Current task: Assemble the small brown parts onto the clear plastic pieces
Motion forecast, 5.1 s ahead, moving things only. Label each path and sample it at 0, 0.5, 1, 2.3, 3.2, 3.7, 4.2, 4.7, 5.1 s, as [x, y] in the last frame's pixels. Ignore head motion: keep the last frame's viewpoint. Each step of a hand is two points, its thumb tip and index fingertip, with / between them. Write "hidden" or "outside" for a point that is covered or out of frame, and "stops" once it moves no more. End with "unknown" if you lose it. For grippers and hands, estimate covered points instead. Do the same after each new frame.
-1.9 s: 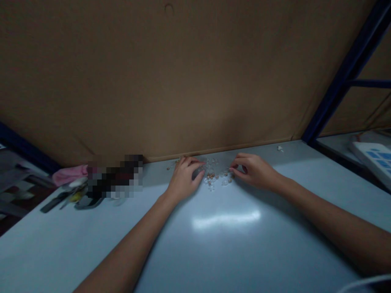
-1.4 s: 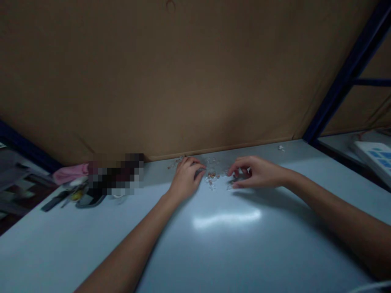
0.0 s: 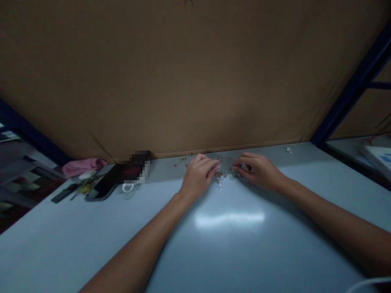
clear plastic piece: [219, 166] [227, 171] [228, 171] [229, 174] [213, 168] [214, 172] [213, 167] [230, 173] [207, 167]
left hand: [220, 168]/[222, 165] [228, 175]/[229, 171] [229, 176]/[229, 173] [230, 178]/[232, 177] [213, 170]/[214, 172] [213, 174]/[214, 176] [213, 168]/[212, 173] [233, 175]/[231, 180] [208, 168]/[205, 173]
right hand: [237, 169]/[235, 169] [240, 176]/[242, 176] [230, 170]/[231, 169] [234, 174]/[228, 173] [239, 181]/[236, 182] [244, 181]/[236, 176] [239, 180]/[238, 176] [233, 180]/[232, 175] [242, 165]/[239, 162]

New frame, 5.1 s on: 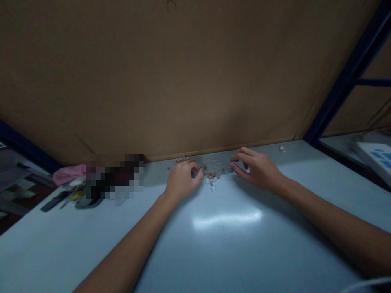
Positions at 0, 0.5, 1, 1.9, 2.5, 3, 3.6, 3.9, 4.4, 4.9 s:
clear plastic piece: [201, 169] [205, 171] [205, 171] [187, 160] hidden hidden hidden hidden hidden hidden
left hand: [202, 171]/[199, 175] [206, 172]/[204, 179] [206, 171]/[205, 179] [185, 161]/[189, 159] [183, 164]/[185, 163] [203, 166]/[205, 163] [222, 184]/[219, 173] [223, 185]/[218, 172] [223, 185]/[219, 172] [212, 171]/[215, 172]
right hand: [235, 166]/[232, 163] [241, 163]/[238, 164] [244, 161]/[241, 162] [257, 191]/[254, 183] [254, 185]/[260, 182] [252, 182]/[260, 180] [249, 171]/[245, 171] [245, 165]/[242, 165] [241, 165]/[238, 166] [236, 164]/[232, 164]

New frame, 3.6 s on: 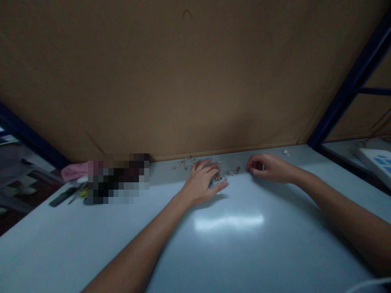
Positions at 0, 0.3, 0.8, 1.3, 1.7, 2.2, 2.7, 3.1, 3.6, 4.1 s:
clear plastic piece: hidden hidden hidden [218, 167] [220, 169] [223, 172] [227, 173] [229, 175] [229, 175] [227, 169]
small brown part: hidden hidden hidden [237, 162] [235, 163] [233, 167] [229, 170] [230, 173] [230, 173] hidden
left hand: [228, 185]/[224, 173] [228, 185]/[223, 173] [228, 186]/[224, 172] [217, 171]/[220, 172] [220, 172]/[222, 168] [225, 174]/[221, 175] [231, 178]/[228, 176] [233, 181]/[230, 179] [234, 182]/[231, 178] [226, 173]/[224, 166]
right hand: [253, 172]/[249, 172] [250, 166]/[246, 166] [246, 167]/[243, 167] [241, 165]/[237, 165] [239, 168]/[235, 167] [235, 169]/[235, 171] [232, 172]/[230, 172] [231, 175]/[231, 177] [233, 175]/[232, 178] [234, 170]/[232, 169]

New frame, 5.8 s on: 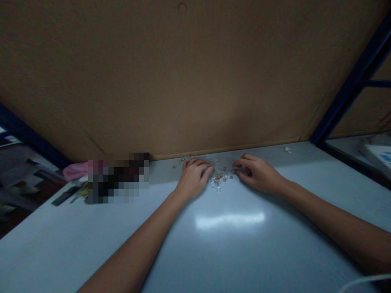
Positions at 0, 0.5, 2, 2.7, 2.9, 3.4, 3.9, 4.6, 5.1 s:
clear plastic piece: hidden [207, 166] [227, 166] [227, 166] [227, 166] [229, 167] [229, 169] [206, 166] [205, 163]
small brown part: hidden [238, 166] [231, 166] [231, 166] [231, 166] [231, 169] [230, 169] hidden hidden
left hand: [212, 168]/[214, 167] [207, 168]/[209, 170] [226, 172]/[228, 165] [224, 170]/[226, 165] [225, 171]/[228, 166] [227, 172]/[229, 173] [228, 174]/[230, 172] [207, 169]/[207, 164] [205, 164]/[208, 163]
right hand: [240, 172]/[234, 169] [243, 167]/[238, 168] [232, 167]/[230, 167] [232, 168]/[230, 168] [232, 169]/[230, 168] [235, 171]/[230, 172] [235, 171]/[230, 172] [239, 167]/[235, 168] [239, 166]/[236, 167]

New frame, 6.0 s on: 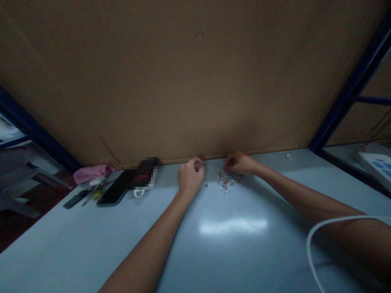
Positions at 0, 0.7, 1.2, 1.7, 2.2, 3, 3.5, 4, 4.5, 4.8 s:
clear plastic piece: hidden [217, 163] [220, 168] [220, 169] [220, 169] [227, 173] stops
left hand: [200, 165]/[202, 164] [219, 165]/[218, 165] [221, 170]/[219, 168] [221, 171]/[220, 169] [221, 171]/[219, 169] [229, 176]/[228, 175] [229, 176]/[227, 172] [230, 176]/[228, 172] [231, 176]/[230, 172] [233, 178]/[231, 172]
right hand: [226, 168]/[228, 167] [228, 173]/[225, 173] [227, 178]/[225, 180] [226, 178]/[224, 183] [227, 174]/[226, 176] [235, 170]/[233, 169] [231, 171]/[230, 171] stops

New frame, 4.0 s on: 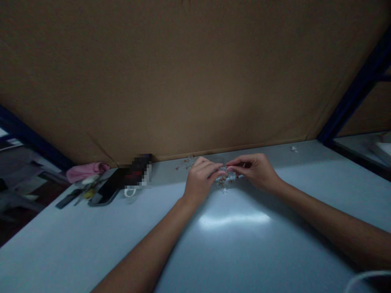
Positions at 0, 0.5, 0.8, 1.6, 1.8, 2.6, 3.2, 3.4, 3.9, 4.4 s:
left hand: [228, 173]/[226, 168] [228, 173]/[228, 168] [230, 176]/[228, 169] [218, 171]/[220, 171] [201, 163]/[205, 161] [210, 166]/[213, 162] [210, 167]/[213, 164] [212, 163]/[212, 162] [222, 164]/[225, 161] [215, 160]/[215, 158]
right hand: [227, 169]/[226, 168] [228, 168]/[226, 168] [226, 168]/[224, 168] [237, 165]/[232, 164] [237, 166]/[232, 165] [235, 157]/[230, 158] [223, 159]/[223, 159] [221, 156]/[221, 155] [224, 167]/[223, 165] [230, 176]/[223, 180]

